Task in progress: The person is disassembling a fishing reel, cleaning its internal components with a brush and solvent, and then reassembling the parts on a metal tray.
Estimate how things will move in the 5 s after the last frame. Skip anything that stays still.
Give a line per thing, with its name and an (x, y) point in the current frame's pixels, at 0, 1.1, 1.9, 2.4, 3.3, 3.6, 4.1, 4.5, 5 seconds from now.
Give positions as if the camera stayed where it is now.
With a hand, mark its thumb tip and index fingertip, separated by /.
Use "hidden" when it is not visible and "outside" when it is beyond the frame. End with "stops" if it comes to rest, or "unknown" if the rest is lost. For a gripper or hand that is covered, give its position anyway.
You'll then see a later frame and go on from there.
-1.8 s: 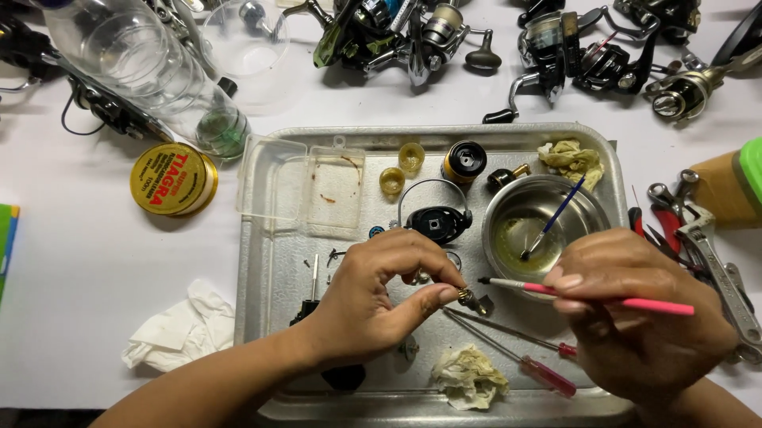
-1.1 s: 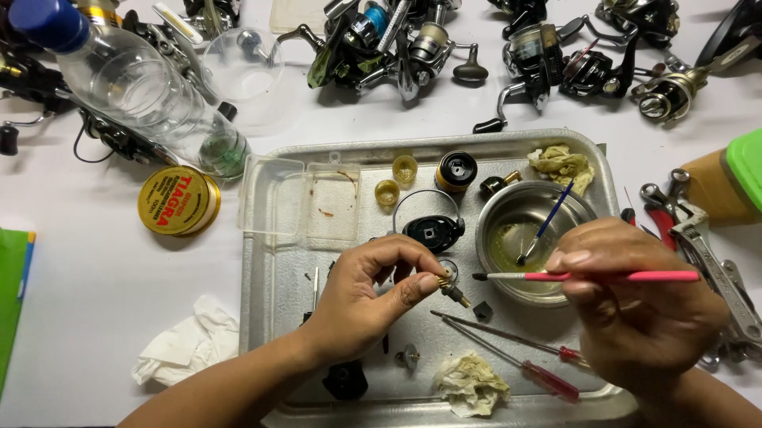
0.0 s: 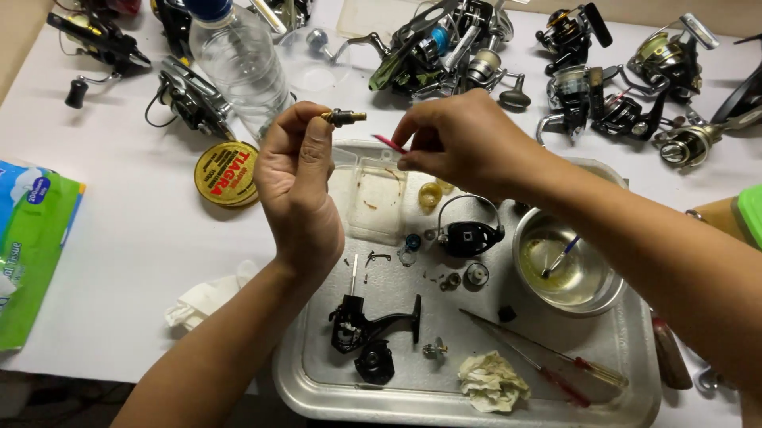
pink-handled paintbrush: (399, 147) (413, 170) stops
brass pinion gear assembly: (343, 118) (411, 153) (484, 202) (584, 227) (571, 257) (566, 266) (556, 265) (561, 264) (547, 248)
black reel body with shaft: (360, 327) (360, 327) (360, 327) (360, 327) (350, 322) (348, 299) (349, 291) (372, 302) (445, 280)
left hand: (321, 124)/(324, 113) (386, 156)/(390, 151) (461, 211)/(461, 202) (369, 301)/(338, 275) (354, 313)/(334, 292) (350, 302)/(336, 281) (354, 286)/(342, 266) (384, 285)/(383, 268) (463, 272)/(471, 253)
right hand: (403, 166)/(397, 146) (433, 167)/(439, 153) (502, 205)/(508, 196) (605, 229)/(620, 219) (589, 255)/(603, 250) (584, 267)/(594, 258) (574, 269)/(585, 259) (583, 266)/(585, 256) (568, 251)/(562, 241)

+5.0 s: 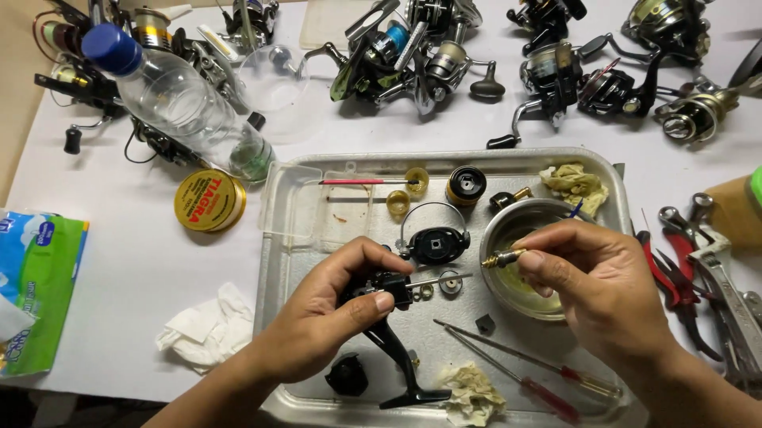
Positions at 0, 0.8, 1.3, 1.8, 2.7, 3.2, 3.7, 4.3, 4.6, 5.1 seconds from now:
brass pinion gear assembly: (502, 258) (492, 270) (482, 276) (466, 285) (480, 278) (488, 271) (441, 350) (439, 353) (439, 351) (430, 337)
black reel body with shaft: (381, 303) (372, 307) (373, 310) (378, 317) (377, 322) (366, 317) (351, 308) (354, 317) (356, 316) (359, 325)
left hand: (388, 298)/(405, 275) (381, 305)/(399, 280) (384, 308)/(400, 283) (370, 302)/(403, 286) (357, 316)/(403, 288) (348, 313)/(393, 285) (332, 301)/(369, 275) (334, 312)/(375, 283) (338, 313)/(378, 284) (339, 322)/(383, 292)
right hand: (523, 261)/(519, 250) (512, 270)/(507, 264) (499, 277)/(498, 273) (484, 285)/(482, 283) (497, 277)/(493, 275) (508, 269)/(504, 264) (457, 350)/(452, 341) (448, 356)/(446, 338) (451, 359)/(448, 337) (447, 335)/(452, 311)

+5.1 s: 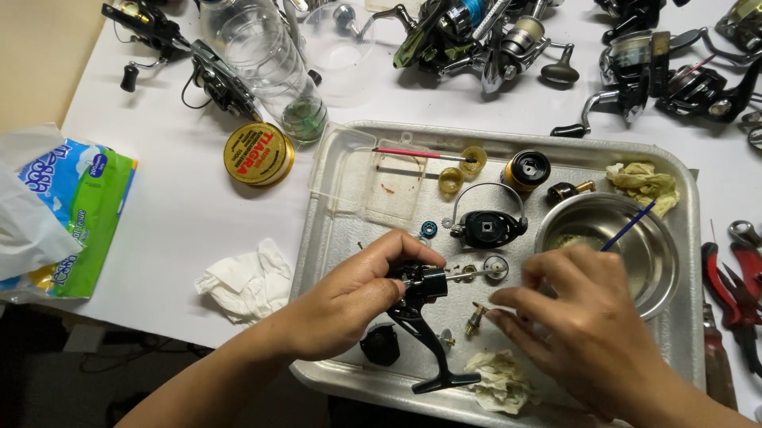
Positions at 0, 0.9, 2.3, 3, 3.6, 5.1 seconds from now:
pink-handled paintbrush: (424, 155) (424, 155) (424, 155) (430, 117) (481, 152) (479, 305)
black reel body with shaft: (412, 295) (455, 336) (352, 210) (375, 234) (393, 242) (404, 262)
left hand: (395, 288)/(442, 265) (439, 310)/(479, 305) (316, 231)/(346, 177) (350, 251)/(374, 207) (377, 262)/(392, 214) (386, 288)/(405, 237)
right hand: (493, 320)/(502, 296) (517, 317)/(509, 321) (440, 147)/(440, 142) (424, 120)/(432, 117) (465, 159)/(469, 155) (470, 305)/(487, 298)

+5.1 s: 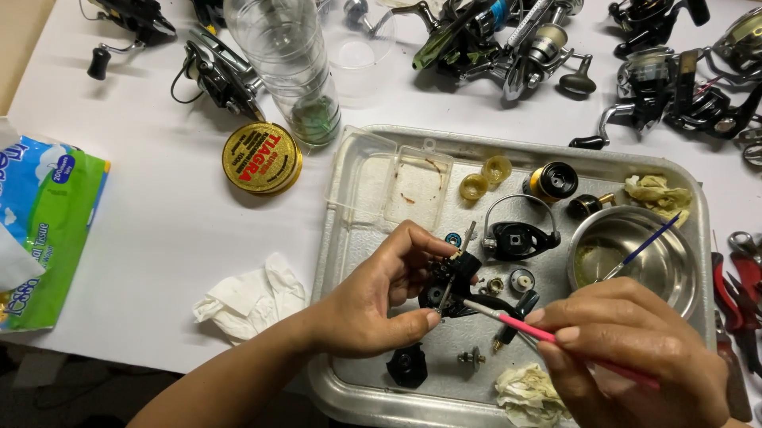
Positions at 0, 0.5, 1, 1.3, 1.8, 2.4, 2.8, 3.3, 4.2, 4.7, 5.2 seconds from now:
pink-handled paintbrush: (554, 340) (542, 339) (636, 281) (537, 251) (515, 243) (512, 233) (579, 212) (590, 359) (551, 350) (553, 359) (572, 360)
black reel body with shaft: (452, 288) (452, 291) (458, 306) (462, 324) (462, 320) (468, 316) (465, 308) (458, 300) stops
left hand: (437, 318)/(450, 260) (439, 322)/(453, 263) (439, 334)/(457, 275) (439, 352)/(461, 291) (432, 340)/(457, 287) (437, 312)/(461, 280) (436, 301)/(456, 272) (436, 296)/(471, 242) (439, 300)/(474, 262) stops
right hand: (542, 340)/(572, 336) (530, 345)/(553, 339) (639, 290)/(637, 290) (530, 276)/(524, 263) (517, 263)/(508, 259) (514, 252)/(501, 251) (581, 246)/(578, 229) (614, 384)/(586, 357) (551, 387)/(532, 348) (560, 394)/(533, 361) (587, 408)/(562, 360)

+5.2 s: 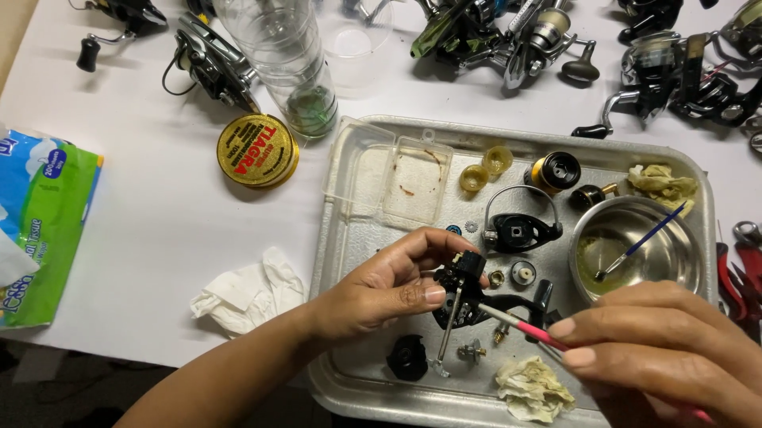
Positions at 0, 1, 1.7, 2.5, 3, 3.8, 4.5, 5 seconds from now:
pink-handled paintbrush: (577, 354) (498, 353) (536, 353) (579, 328) (577, 332) (585, 315) (594, 344) (590, 347)
black reel body with shaft: (462, 292) (448, 268) (450, 267) (463, 288) stops
left hand: (441, 293)/(473, 252) (426, 289)/(432, 234) (429, 286)/(429, 238) (443, 303)/(450, 255) stops
right hand: (593, 403)/(567, 355) (483, 360)/(485, 346) (502, 360)/(509, 343) (598, 333)/(574, 318) (592, 342)/(571, 319) (605, 326)/(586, 316) (623, 353)/(595, 337) (617, 352)/(590, 337)

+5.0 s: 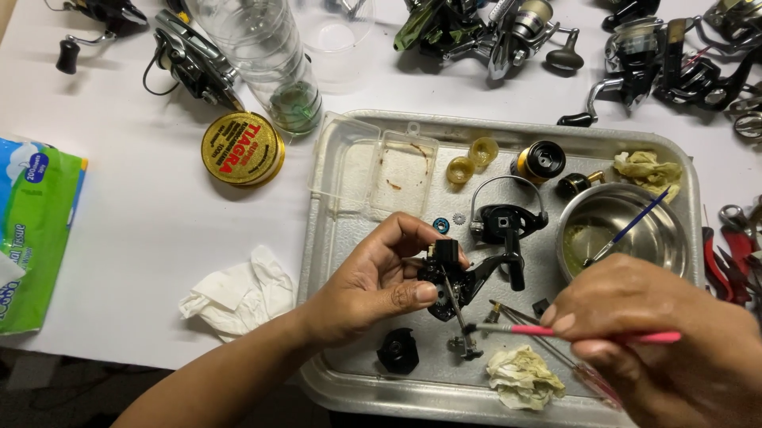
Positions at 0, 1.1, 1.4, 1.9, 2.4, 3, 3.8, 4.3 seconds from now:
pink-handled paintbrush: (571, 333) (619, 161) (718, 187) (711, 288) (630, 303) (630, 312) (629, 318) (630, 309)
black reel body with shaft: (451, 281) (453, 283) (455, 253) (509, 245) (503, 249) (503, 252) (502, 256) (505, 261)
left hand: (430, 295)/(438, 247) (433, 292)/(442, 249) (438, 268)/(439, 219) (492, 251)/(494, 211) (487, 255)/(488, 213) (488, 258)/(490, 220) (488, 264)/(492, 224) (491, 268)/(496, 230)
right hand: (598, 337)/(572, 323) (651, 153)/(635, 146) outside (697, 297)/(745, 275) (616, 312)/(652, 298) (613, 316)/(648, 315) (617, 319)/(639, 322) (617, 310)/(645, 309)

